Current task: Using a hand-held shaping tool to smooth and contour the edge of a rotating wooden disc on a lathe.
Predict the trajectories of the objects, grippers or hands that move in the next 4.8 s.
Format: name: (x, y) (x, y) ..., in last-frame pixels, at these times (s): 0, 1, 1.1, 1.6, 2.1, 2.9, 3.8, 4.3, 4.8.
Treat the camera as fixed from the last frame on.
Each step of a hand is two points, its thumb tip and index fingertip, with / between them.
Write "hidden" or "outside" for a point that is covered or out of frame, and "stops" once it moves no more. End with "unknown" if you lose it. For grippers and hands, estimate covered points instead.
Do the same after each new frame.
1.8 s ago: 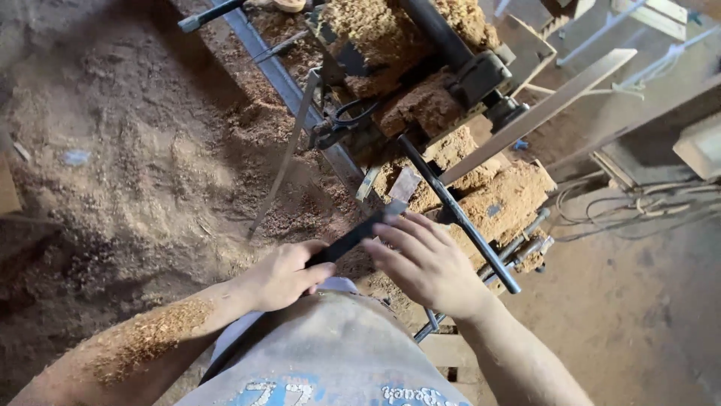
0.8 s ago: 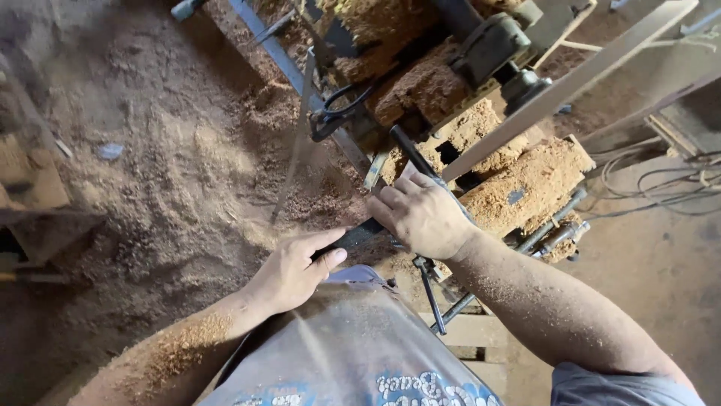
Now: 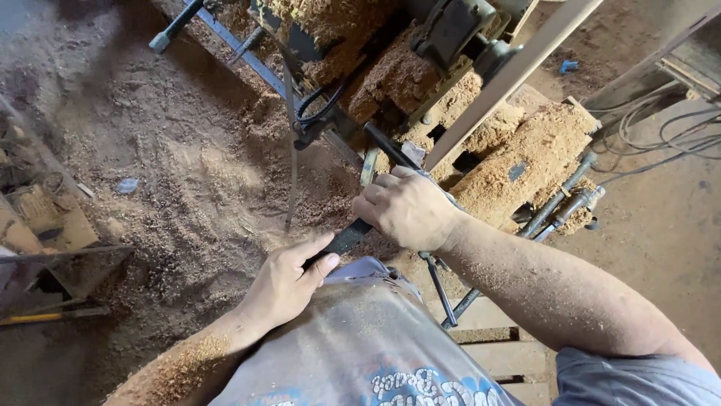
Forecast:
flat dark steel scraper: (354, 233) (357, 233) (357, 234) (357, 231) (356, 230) (353, 230) (347, 227) (343, 224) (329, 235)
left hand: (338, 262)/(340, 240) (344, 260)/(346, 235) (344, 260)/(346, 235) (338, 257)/(340, 236) (340, 254)/(340, 234) (333, 255)/(338, 230) (330, 250)/(337, 226) (330, 250)/(336, 226) (322, 259)/(325, 240)
right hand: (358, 208)/(373, 213) (363, 208)/(373, 212) (363, 208)/(373, 212) (363, 205)/(372, 211) (359, 205)/(372, 210) (359, 202)/(369, 208) (354, 197)/(359, 200) (347, 202)/(347, 195) (334, 223)/(320, 209)

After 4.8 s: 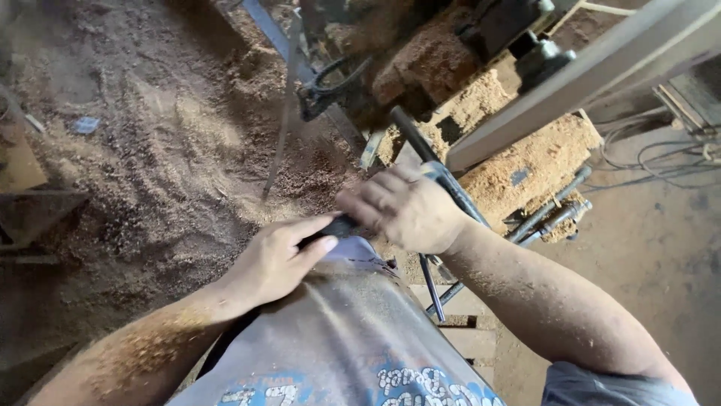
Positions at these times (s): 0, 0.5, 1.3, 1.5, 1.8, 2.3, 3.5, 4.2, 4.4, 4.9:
flat dark steel scraper: (347, 224) (309, 210) hidden hidden hidden (436, 139) stops
turning chisel with worn round handle: (546, 228) (546, 228) (546, 228) (546, 228) (545, 237) (673, 287) (364, 197) (387, 194) (387, 192) (386, 188)
left hand: (334, 249)/(337, 227) (279, 228)/(283, 228) (437, 186)/(425, 158) (406, 178)/(405, 164) (316, 245)/(318, 227) (252, 281)/(257, 281) (335, 233)/(351, 202) (352, 213)/(369, 190) (352, 209)/(369, 187) (348, 210)/(367, 183)
right hand: (355, 213)/(342, 196) (362, 306)/(371, 292) (465, 357)/(456, 362) (518, 294)/(516, 291) (524, 237)/(521, 241) (642, 295)/(643, 286) (362, 210)/(362, 181) (376, 208)/(371, 178) (374, 204)/(372, 176) (369, 206)/(370, 174)

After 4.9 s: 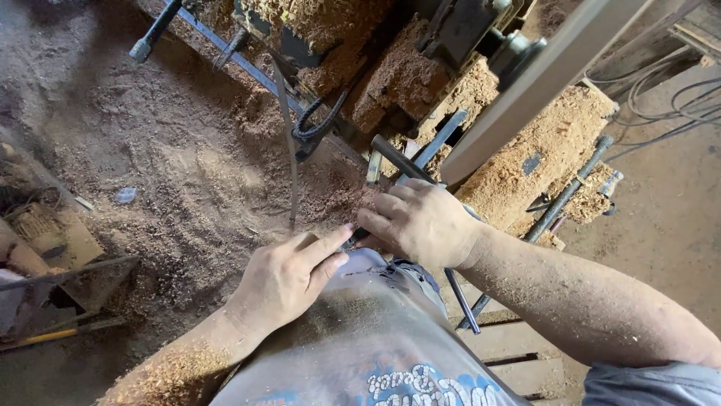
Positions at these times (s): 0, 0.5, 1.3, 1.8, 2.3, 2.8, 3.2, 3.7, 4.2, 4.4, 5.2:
turning chisel with worn round handle: (360, 233) (360, 228) (357, 226) (357, 225) (354, 227) (349, 227) (342, 227) (349, 225) stops
right hand: (358, 245)/(355, 213) (356, 239)/(360, 211) (356, 235)/(368, 212) (355, 235)/(366, 212) (355, 230)/(372, 215) (354, 230)/(359, 208) stops

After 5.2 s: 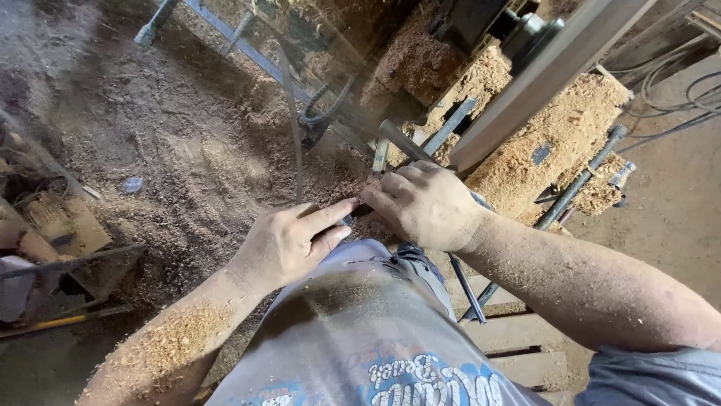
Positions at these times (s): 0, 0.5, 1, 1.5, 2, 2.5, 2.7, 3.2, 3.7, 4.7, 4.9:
turning chisel with worn round handle: (363, 210) (363, 212) (364, 214) (364, 211) (363, 208) (357, 208) (356, 207) (353, 206) (350, 204) (342, 206) (339, 207)

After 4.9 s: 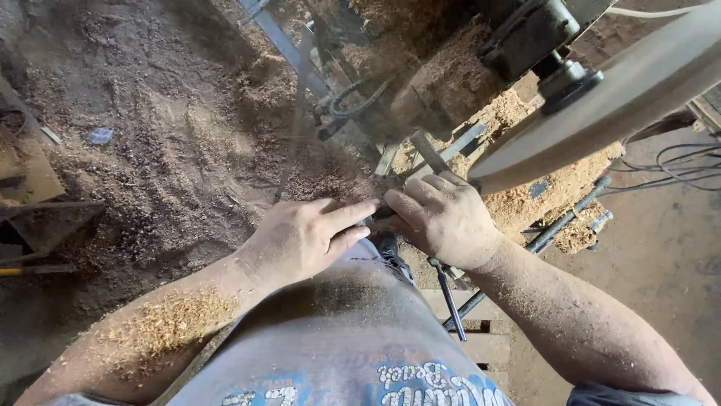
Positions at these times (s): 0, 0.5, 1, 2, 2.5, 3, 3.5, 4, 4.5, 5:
turning chisel with worn round handle: (383, 212) (382, 223) (491, 319) (565, 262) (548, 258) stops
long black turning gouge: hidden hidden hidden hidden hidden (426, 201) (329, 227) (361, 228) (391, 215) (392, 211)
left hand: (358, 234)/(376, 204) (357, 242)/(373, 217) (381, 314)/(415, 286) (417, 227)/(420, 222) (448, 200)/(445, 190) (423, 216)/(431, 210) (311, 264)/(293, 271) (340, 250)/(345, 230) (384, 231)/(384, 211) (381, 229)/(382, 204)
right hand: (380, 218)/(387, 201) (374, 229)/(381, 205) (426, 348)/(416, 305) (537, 270)/(538, 280) (513, 329)/(507, 334) (556, 351)/(545, 351) (444, 307)/(457, 280) (387, 221)/(363, 186) (388, 223)/(387, 173) (401, 200)/(391, 170)

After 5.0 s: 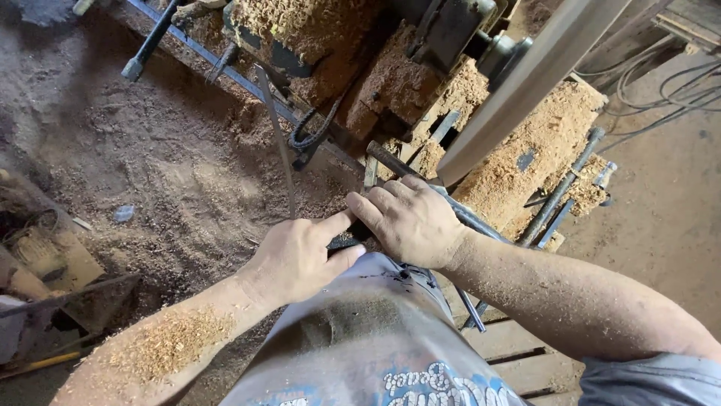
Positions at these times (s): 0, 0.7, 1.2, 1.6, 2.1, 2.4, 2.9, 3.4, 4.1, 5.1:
long black turning gouge: (359, 230) (361, 228) (358, 225) (356, 223) (353, 220) (352, 217) (345, 210) (342, 209) (345, 229) (347, 227)
left hand: (355, 248)/(354, 224) (357, 244)/(350, 225) (357, 240)/(353, 216) (354, 240)/(349, 217) (354, 236)/(345, 212) (351, 233)/(337, 219) (349, 228)/(324, 219) (342, 227)/(314, 221) (355, 248)/(330, 238) (353, 238)/(336, 229)
right hand: (358, 220)/(347, 193) (360, 214)/(349, 193) (360, 209)/(346, 189) (364, 209)/(349, 189) (363, 205)/(344, 188) (360, 201)/(339, 179) (358, 197)/(334, 176) (351, 201)/(337, 180) (346, 231)/(337, 195) (353, 218)/(338, 196)

